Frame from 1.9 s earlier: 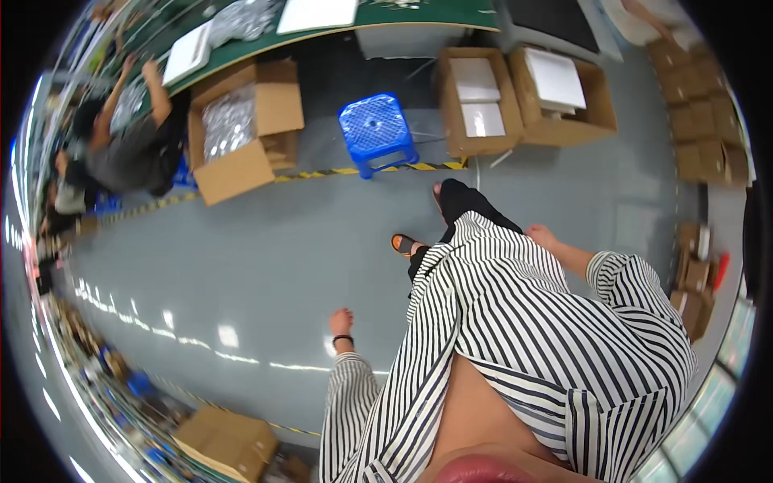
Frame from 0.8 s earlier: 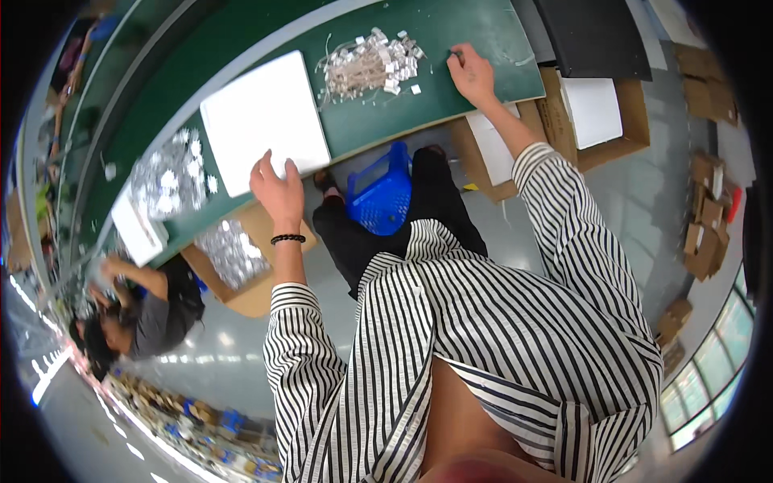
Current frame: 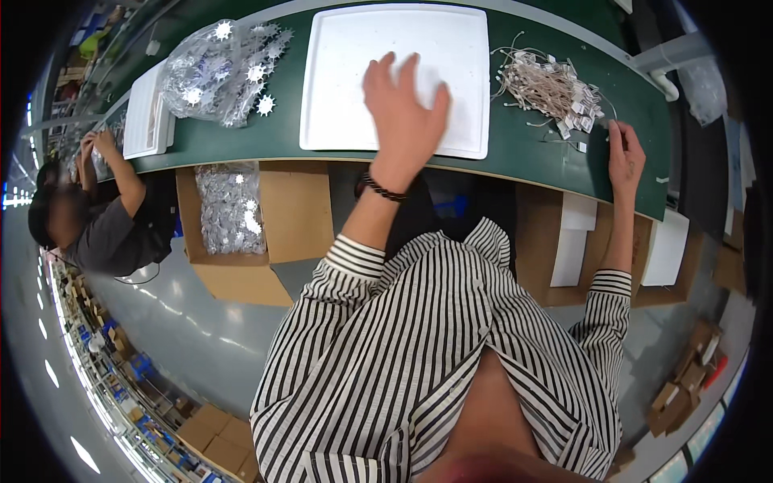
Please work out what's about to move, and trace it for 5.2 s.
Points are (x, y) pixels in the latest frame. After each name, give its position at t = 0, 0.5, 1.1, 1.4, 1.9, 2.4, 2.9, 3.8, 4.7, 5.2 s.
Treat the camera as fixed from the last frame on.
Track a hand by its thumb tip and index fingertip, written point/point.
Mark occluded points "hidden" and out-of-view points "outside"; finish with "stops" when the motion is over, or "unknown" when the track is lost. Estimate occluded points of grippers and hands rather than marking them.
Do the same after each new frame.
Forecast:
silver star-shaped disc: hidden (271, 49) (388, 51) (396, 58) (394, 63) (412, 85) (458, 71) stops
silver star-shaped disc: hidden hidden hidden hidden hidden hidden hidden (278, 46) (380, 59) (388, 72)
thin wire with white connector: hidden hidden (432, 93) (406, 63) (400, 71) (408, 93) (423, 53) stops
thin wire with white connector: hidden hidden hidden hidden hidden hidden hidden hidden (421, 80) (404, 81)
left hand: (441, 92)/(413, 61) (283, 53)/(275, 46) (369, 57)/(380, 49) (383, 63)/(386, 54) (386, 76)/(381, 62) (398, 78)/(401, 79) (340, 18)/(326, 21) (291, 45)/(283, 42) (387, 77)/(370, 45) (401, 92)/(383, 55)
right hand: (611, 125)/(610, 124) (639, 130)/(636, 111) (445, 58)/(431, 42) (416, 73)/(409, 68) (415, 82)/(413, 76) (410, 96)/(405, 82) (488, 61)/(494, 35) (575, 51)/(573, 42) (409, 84)/(409, 85) (417, 77)/(412, 86)

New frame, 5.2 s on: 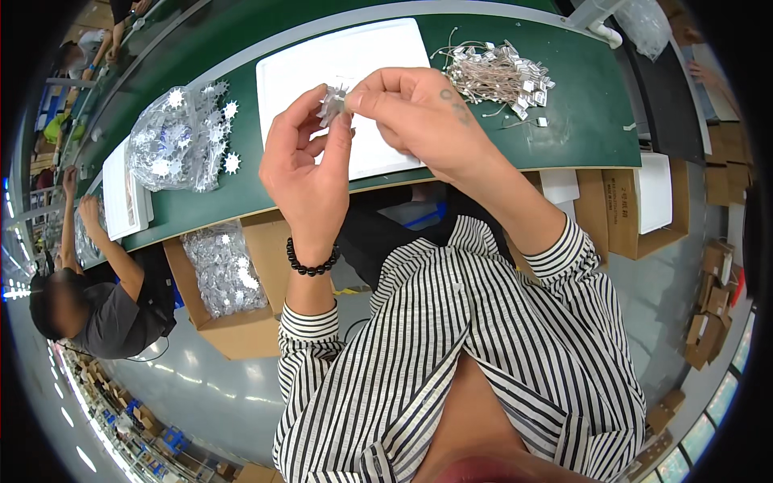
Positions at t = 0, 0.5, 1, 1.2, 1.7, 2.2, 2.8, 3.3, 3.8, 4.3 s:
silver star-shaped disc: (333, 105) (336, 109) (327, 114) (334, 116) (363, 111) (396, 90) (391, 124) stops
silver star-shaped disc: (231, 163) (231, 163) (231, 163) (231, 163) (231, 163) (231, 163) (244, 162) (247, 162) (242, 45) (318, 22)
thin wire with white connector: (347, 111) (377, 158) (369, 156) (369, 155) (384, 150) (357, 83) (352, 112) stops
thin wire with white connector: hidden hidden hidden hidden hidden hidden hidden (488, 9) (337, 0) (343, 25)
left hand: (348, 121)/(322, 92) (342, 120)/(321, 102) (335, 127)/(315, 113) (338, 131)/(322, 113) (350, 127)/(353, 117) (325, 81)/(310, 81) (248, 155)/(236, 153) (256, 160)/(240, 153) (253, 49)/(251, 39) (324, 32)/(325, 17)
right hand: (357, 104)/(356, 114) (364, 109)/(351, 121) (347, 112)/(336, 130) (349, 110)/(339, 127) (373, 113)/(361, 117) (400, 95)/(402, 76) (453, 46)/(446, 35) outside (340, 9)/(333, 8) (346, 34)/(348, 38)

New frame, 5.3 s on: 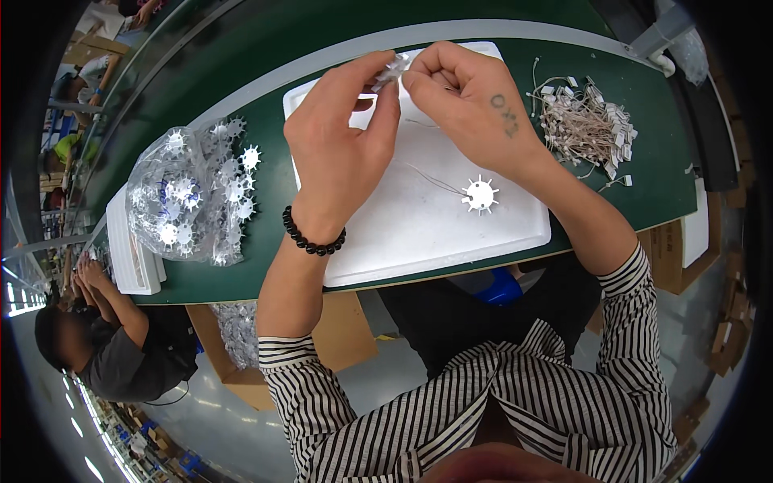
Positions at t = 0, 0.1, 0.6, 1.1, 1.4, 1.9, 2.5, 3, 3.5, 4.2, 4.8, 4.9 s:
silver star-shaped disc: (391, 71) (384, 71) (410, 101) (435, 94) (436, 126) (435, 171) stops
silver star-shaped disc: hidden hidden hidden hidden hidden hidden (247, 76) (257, 72) (333, 62) (369, 78) (387, 87) (391, 77)
thin wire with white connector: (403, 75) (398, 72) (424, 86) (414, 91) (386, 108) (401, 140) stops
thin wire with white connector: hidden hidden hidden hidden hidden hidden (532, 79) (531, 86) (499, 104) (388, 79) (396, 83) (398, 77)
left hand: (395, 93)/(390, 56) (383, 98)/(387, 58) (407, 86)/(408, 82) (402, 75)/(401, 78) (322, 72)/(317, 89) (249, 129)/(243, 127) (250, 82)/(240, 81) (257, 75)/(248, 72) (327, 77)/(315, 49) (373, 98)/(351, 76) (387, 106)/(383, 76) (390, 102)/(386, 74)
right hand: (408, 85)/(413, 91) (405, 84)/(404, 88) (444, 71)/(430, 69) (438, 103)/(426, 88) (447, 127)/(449, 117) (546, 60)/(552, 61) (542, 79)/(537, 72) (542, 76)/(534, 67) (472, 12)/(454, 10) (400, 94)/(398, 91) (405, 99)/(404, 89) (407, 95)/(409, 88)

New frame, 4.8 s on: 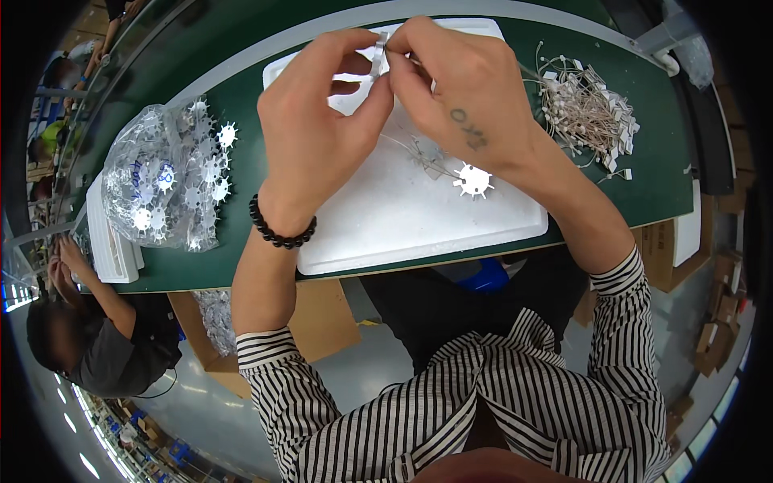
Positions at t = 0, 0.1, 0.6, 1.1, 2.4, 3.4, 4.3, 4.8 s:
silver star-shaped disc: (425, 151) (425, 151) (425, 151) (425, 151) (459, 84) (446, 85) stops
silver star-shaped disc: (378, 56) (383, 44) (427, 97) (412, 101) (412, 90) stops
thin wire with white connector: (391, 111) (391, 111) (391, 111) (391, 111) (460, 43) (415, 41) hidden hidden
thin wire with white connector: (389, 48) (392, 41) (373, 67) (389, 60) (466, 61) (466, 61) hidden hidden
thin wire with white connector: hidden hidden hidden hidden hidden hidden (428, 64) (450, 127)
left hand: (378, 74)/(375, 41) (381, 68)/(378, 37) (359, 50)/(358, 34) (351, 52)/(359, 44) (253, 43)/(250, 57) (238, 114)/(232, 98) (364, 64)/(349, 36) (370, 66)/(355, 40)
right hand: (398, 67)/(398, 57) (401, 62)/(403, 56) (375, 60)/(370, 61) (391, 79)/(386, 74) (494, 11)/(481, 22) (496, 17)/(510, 24) (393, 56)/(399, 62) (398, 73)/(397, 78)

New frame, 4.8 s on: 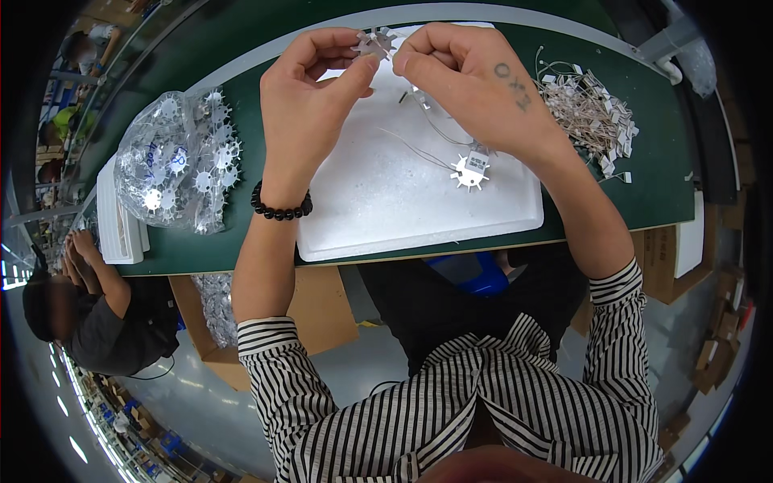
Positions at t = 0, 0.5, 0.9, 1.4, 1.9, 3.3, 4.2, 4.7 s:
silver star-shaped disc: (376, 45) (378, 47) (380, 53) (322, 31) (315, 34) (328, 38) (312, 35) (315, 40)
thin wire with white connector: (447, 121) (449, 121) (473, 132) (383, 30) (384, 17) (387, 44) (379, 37) (381, 38)
thin wire with white connector: hidden hidden hidden (448, 85) (459, 55) (423, 83) (431, 72) (424, 100)
left hand: (375, 64)/(362, 40) (378, 69)/(364, 35) (360, 55)/(368, 31) (294, 39)/(300, 20) (280, 42)/(291, 19) (282, 45)/(295, 16) (273, 39)/(285, 19) (294, 41)/(296, 24)
right hand: (400, 69)/(399, 75) (403, 66)/(402, 76) (400, 52)/(392, 69) (419, 13)/(381, 37) outside/(410, 6) (408, 59)/(400, 33) (423, 53)/(407, 14) (425, 60)/(410, 24)

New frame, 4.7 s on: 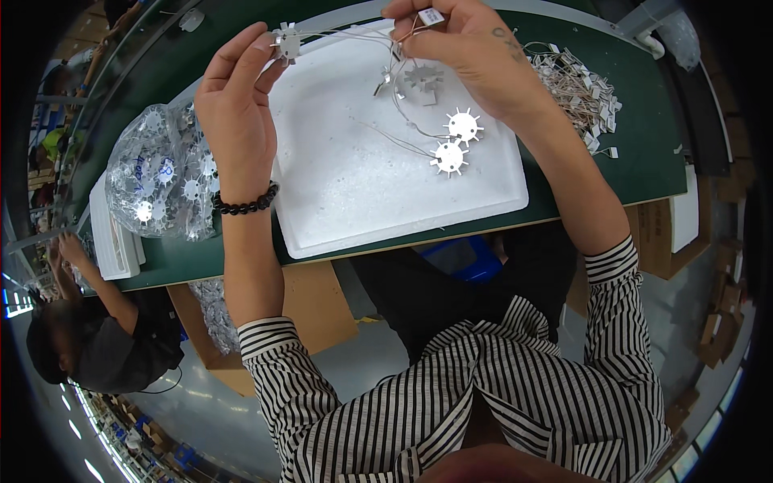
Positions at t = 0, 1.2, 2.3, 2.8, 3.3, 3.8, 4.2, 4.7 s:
silver star-shaped disc: (286, 42) (386, 86) (394, 104) (394, 104) (394, 104) (394, 104) (394, 104) hidden
silver star-shaped disc: hidden hidden (226, 154) (226, 154) (247, 136) (319, 142) (331, 149) (360, 146)
thin wire with white connector: (350, 34) (418, 54) (380, 70) (380, 70) (380, 70) hidden hidden hidden
thin wire with white connector: (399, 91) hidden (438, 64) (431, 64) (426, 96) (412, 122) (409, 125) (416, 126)
left hand: (265, 45)/(267, 28) (401, 63)/(401, 45) (257, 189)/(234, 177) (252, 181)/(221, 165) (251, 153)/(230, 139) (327, 154)/(285, 133) (346, 164)/(305, 141) (370, 161)/(335, 135)
right hand: (396, 52)/(379, 17) (420, 59)/(422, 61) (433, 13)/(418, 13) (432, 14)/(418, 15) (512, 36)/(447, 45) (422, 51)/(391, 41) (420, 61)/(383, 52) (410, 58)/(380, 47)

